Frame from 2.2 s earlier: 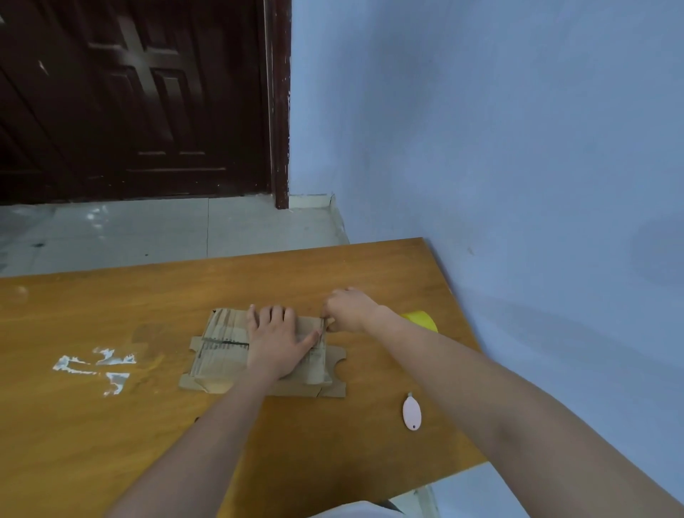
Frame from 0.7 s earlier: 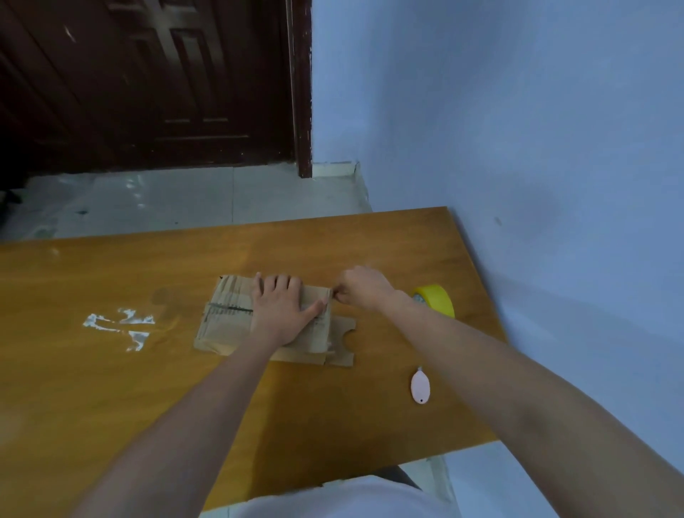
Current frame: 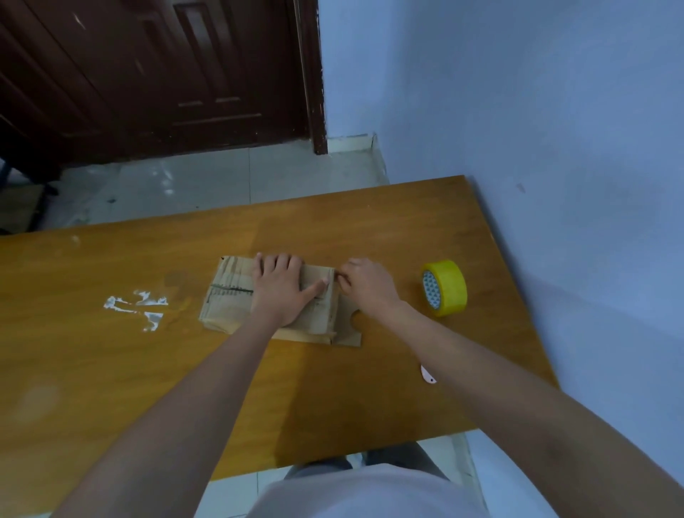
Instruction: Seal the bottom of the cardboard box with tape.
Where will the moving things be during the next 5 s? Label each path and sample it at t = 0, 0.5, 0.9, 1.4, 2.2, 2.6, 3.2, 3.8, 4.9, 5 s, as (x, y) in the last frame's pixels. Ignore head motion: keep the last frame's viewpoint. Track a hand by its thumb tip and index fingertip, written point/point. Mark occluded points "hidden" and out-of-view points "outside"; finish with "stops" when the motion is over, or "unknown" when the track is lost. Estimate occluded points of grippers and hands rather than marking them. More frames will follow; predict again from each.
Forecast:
brown cardboard box: (271, 299) (272, 300) (273, 300) (274, 299) (275, 311) (270, 322) stops
left hand: (324, 278)/(298, 270) (325, 278)/(297, 269) (326, 277)/(299, 269) (326, 278)/(299, 269) (324, 278)/(293, 271) (325, 289)/(317, 268) (328, 299)/(326, 274) stops
right hand: (339, 271)/(339, 275) (343, 291)/(339, 272) (336, 284)/(333, 271) (334, 278)/(332, 276) (349, 284)/(342, 277) (359, 330)/(341, 308) (344, 338)/(344, 324) (342, 328)/(348, 322) stops

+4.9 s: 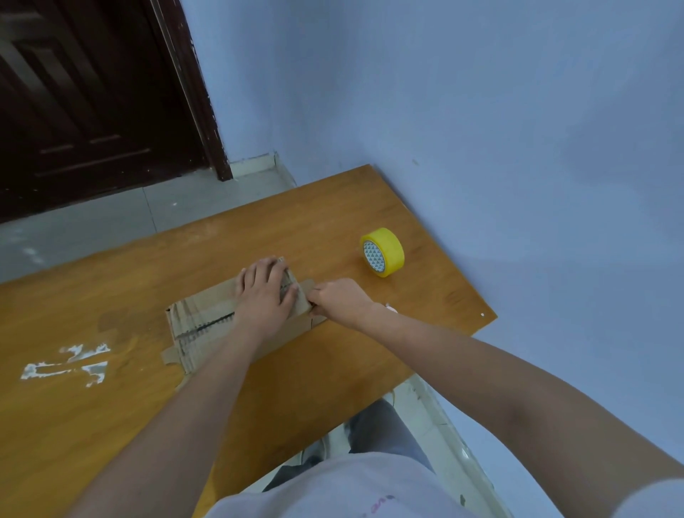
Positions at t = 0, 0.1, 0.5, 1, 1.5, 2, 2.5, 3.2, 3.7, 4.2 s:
brown cardboard box: (242, 323) (242, 322) (241, 322) (238, 323) (240, 322) (240, 323) (242, 319) (246, 325) (255, 314) (249, 310)
left hand: (292, 282)/(283, 263) (292, 282)/(284, 263) (292, 282)/(284, 264) (294, 281)/(284, 265) (293, 282)/(283, 266) (293, 281)/(282, 270) (293, 284)/(284, 264) (212, 340)/(203, 375) (220, 297)/(203, 308) (291, 306)/(217, 259)
right hand: (312, 302)/(316, 298) (312, 302)/(317, 300) (313, 303)/(316, 300) (315, 301)/(314, 300) (305, 297)/(318, 286) (305, 302)/(321, 304) (315, 291)/(345, 301) (228, 300)/(243, 282) (249, 289)/(257, 282) (275, 273)/(288, 304)

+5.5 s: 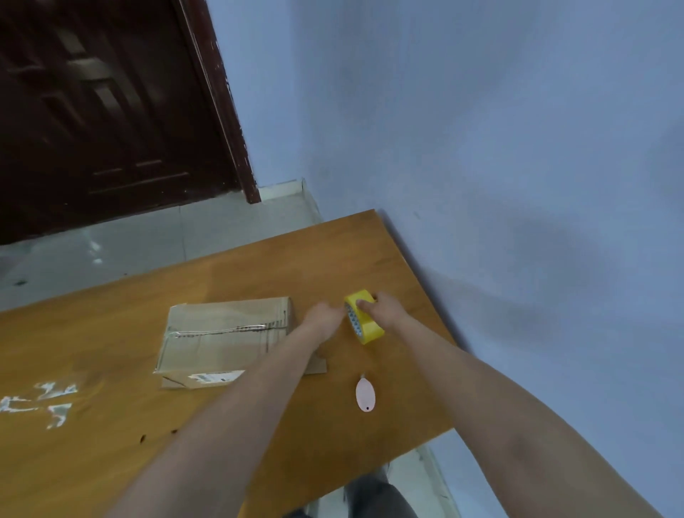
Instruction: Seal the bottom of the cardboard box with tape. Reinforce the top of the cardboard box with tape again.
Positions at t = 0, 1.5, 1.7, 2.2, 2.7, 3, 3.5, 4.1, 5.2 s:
yellow roll of packing tape: (363, 316) (369, 324) (371, 322) (380, 345) (386, 358) (385, 358) (388, 363) (389, 357) (358, 339)
left hand: (344, 306)/(331, 309) (346, 302)/(349, 310) (344, 302)/(350, 309) (341, 306)/(346, 317) (345, 308)/(352, 319) (347, 314)/(355, 320) (348, 317)/(355, 319) (345, 314)/(350, 315) (330, 248)/(324, 254)
right hand: (357, 301)/(367, 301) (357, 301)/(368, 311) (359, 300)/(370, 312) (371, 320)/(388, 332) (372, 324)/(380, 341) (374, 324)/(375, 336) (377, 329)/(380, 339) (374, 317)/(383, 337) (356, 307)/(367, 327)

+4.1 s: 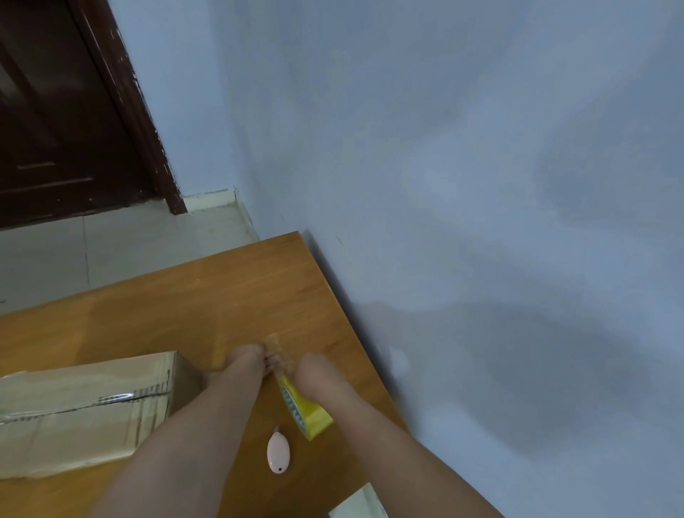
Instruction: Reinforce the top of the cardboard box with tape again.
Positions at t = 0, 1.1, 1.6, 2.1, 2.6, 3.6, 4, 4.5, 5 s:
yellow roll of packing tape: (303, 406) (254, 400) (215, 439) (143, 495) (137, 491) (151, 462) (149, 444) (216, 382) (157, 408)
left hand: (260, 353)/(264, 356) (224, 291)/(213, 300) (161, 296)/(161, 314) (116, 347)/(98, 368) (78, 354)/(75, 375) (94, 304)/(87, 315) (71, 303)/(61, 306) (70, 330)/(74, 325) (58, 312)/(43, 321)
right hand: (286, 362)/(297, 383) (250, 365)/(266, 386) (200, 413)/(225, 436) (111, 469)/(131, 513) (114, 470)/(109, 482) (117, 424)/(151, 460) (77, 493)/(175, 392) (230, 390)/(272, 350) (124, 455)/(149, 405)

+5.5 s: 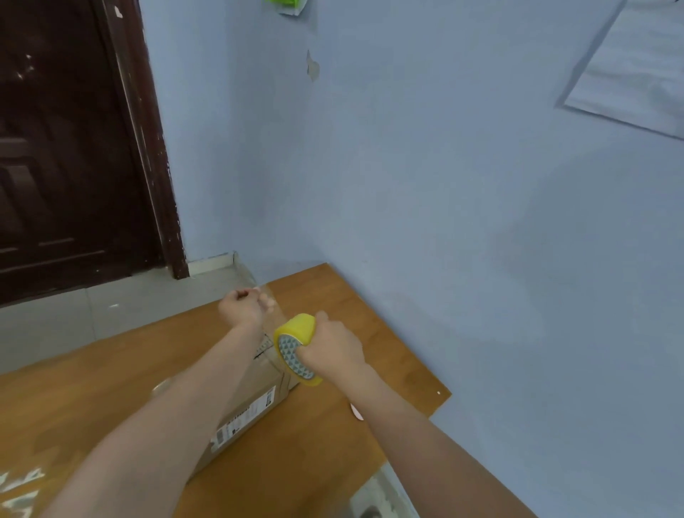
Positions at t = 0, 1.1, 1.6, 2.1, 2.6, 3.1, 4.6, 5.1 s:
yellow roll of packing tape: (299, 348) (314, 369) (310, 353) (312, 351) (307, 366) (308, 375) (303, 380) (299, 376)
left hand: (255, 292)/(253, 295) (247, 307)/(247, 310) (254, 298)/(232, 289) (244, 292)/(247, 294) (248, 307)/(249, 309) (245, 307)/(248, 310) (245, 326)/(250, 328) unknown
right hand: (301, 346)/(316, 332) (310, 363)/(321, 349) (309, 354)/(323, 340) (313, 359)/(326, 344) (306, 374)/(321, 358) (305, 374)/(322, 360) (299, 386)/(315, 370) (296, 387)/(313, 369)

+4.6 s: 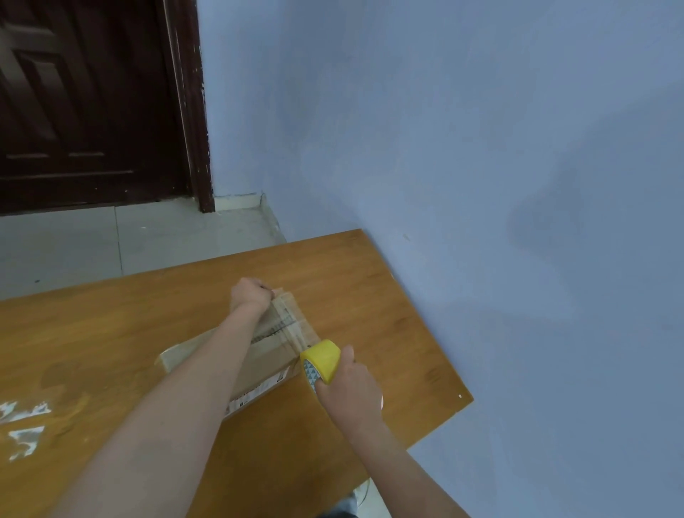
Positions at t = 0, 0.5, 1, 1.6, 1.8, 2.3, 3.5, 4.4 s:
brown cardboard box: (235, 356) (237, 357) (239, 358) (220, 356) stops
yellow roll of packing tape: (322, 365) (319, 364) (317, 362) (305, 364) (302, 376) (296, 366) (305, 412) (311, 443)
right hand: (318, 376)/(338, 362) (314, 376)/(336, 359) (314, 377)/(335, 361) (289, 372)/(316, 368) (287, 387)/(303, 370) (286, 376)/(310, 366) (285, 423)/(305, 411) (314, 403)/(318, 416)

